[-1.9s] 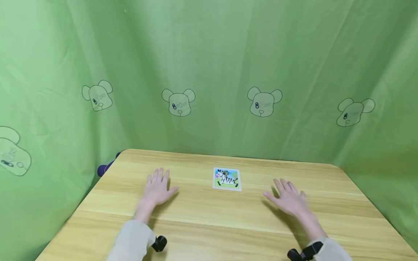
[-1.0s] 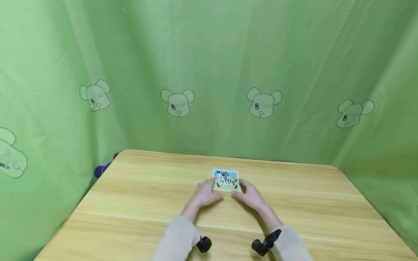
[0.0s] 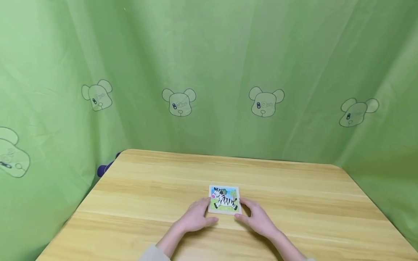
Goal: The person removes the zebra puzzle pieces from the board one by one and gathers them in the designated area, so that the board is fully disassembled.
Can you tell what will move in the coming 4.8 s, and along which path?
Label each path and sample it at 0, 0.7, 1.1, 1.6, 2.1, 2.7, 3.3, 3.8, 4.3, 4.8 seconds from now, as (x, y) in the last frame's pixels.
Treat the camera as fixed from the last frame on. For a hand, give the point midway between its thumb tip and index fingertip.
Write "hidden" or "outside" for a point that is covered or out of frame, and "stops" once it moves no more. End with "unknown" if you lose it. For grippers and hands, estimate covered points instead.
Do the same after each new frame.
square wooden puzzle board: (224, 199) (225, 209) stops
blue zebra-ear puzzle piece: (216, 191) (216, 191) (216, 191) (216, 191) (215, 196) (216, 196) (235, 192) (256, 194) stops
right hand: (246, 205) (247, 218) (243, 201) (227, 195) (226, 198) (226, 196) (245, 189) (265, 190) (264, 191) (255, 189)

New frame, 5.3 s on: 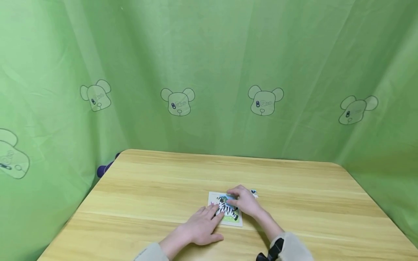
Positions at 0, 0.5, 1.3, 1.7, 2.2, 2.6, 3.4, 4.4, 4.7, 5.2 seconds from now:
zebra-mane puzzle piece: (224, 199) (224, 200) (225, 199) (223, 198) (223, 199) (223, 197) (266, 192) stops
right hand: (236, 196) (235, 198) (235, 197) (235, 195) (233, 194) (235, 192) (278, 189) (277, 188) (259, 191) (246, 199)

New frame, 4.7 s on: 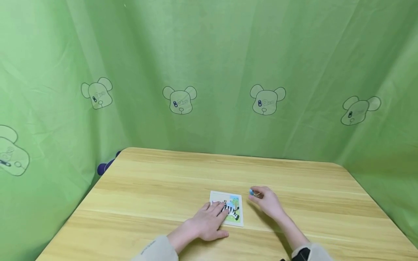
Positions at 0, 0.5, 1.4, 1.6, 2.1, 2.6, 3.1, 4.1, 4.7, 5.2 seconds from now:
sky and tree puzzle piece: (234, 200) (234, 200) (234, 200) (234, 200) (235, 198) (237, 197) (266, 198) (280, 197) stops
right hand: (260, 191) (247, 198) (245, 200) (246, 200) (247, 198) (249, 194) (278, 194) (293, 193) (283, 188) (249, 191)

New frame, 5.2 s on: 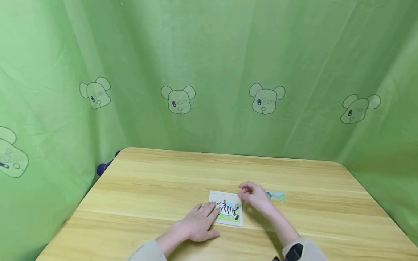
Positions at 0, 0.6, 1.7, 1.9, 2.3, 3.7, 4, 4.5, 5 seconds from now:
pink zebra-muzzle puzzle piece: (216, 204) (216, 204) (215, 204) (216, 204) (216, 203) (254, 202) stops
right hand: (249, 190) (229, 201) (229, 203) (228, 203) (228, 201) (266, 200) (267, 201) (248, 199) (234, 203)

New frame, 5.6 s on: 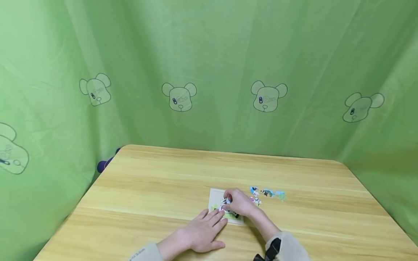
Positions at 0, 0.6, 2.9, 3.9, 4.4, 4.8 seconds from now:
striped zebra-body puzzle piece: (225, 204) (225, 203) (270, 203) stops
right hand: (233, 202) (234, 201) (280, 200) (247, 198) (243, 201) (243, 203)

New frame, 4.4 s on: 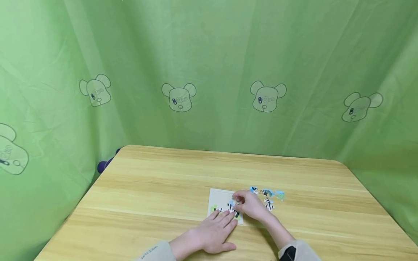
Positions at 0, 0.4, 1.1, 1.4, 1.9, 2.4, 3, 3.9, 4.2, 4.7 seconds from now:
zebra-tail puzzle piece: (233, 205) (233, 205) (236, 204) (247, 204) (271, 202) (283, 205) stops
right hand: (243, 201) (242, 203) (245, 199) (256, 200) (282, 199) (294, 201) (295, 203) (272, 196) (252, 197) (228, 205)

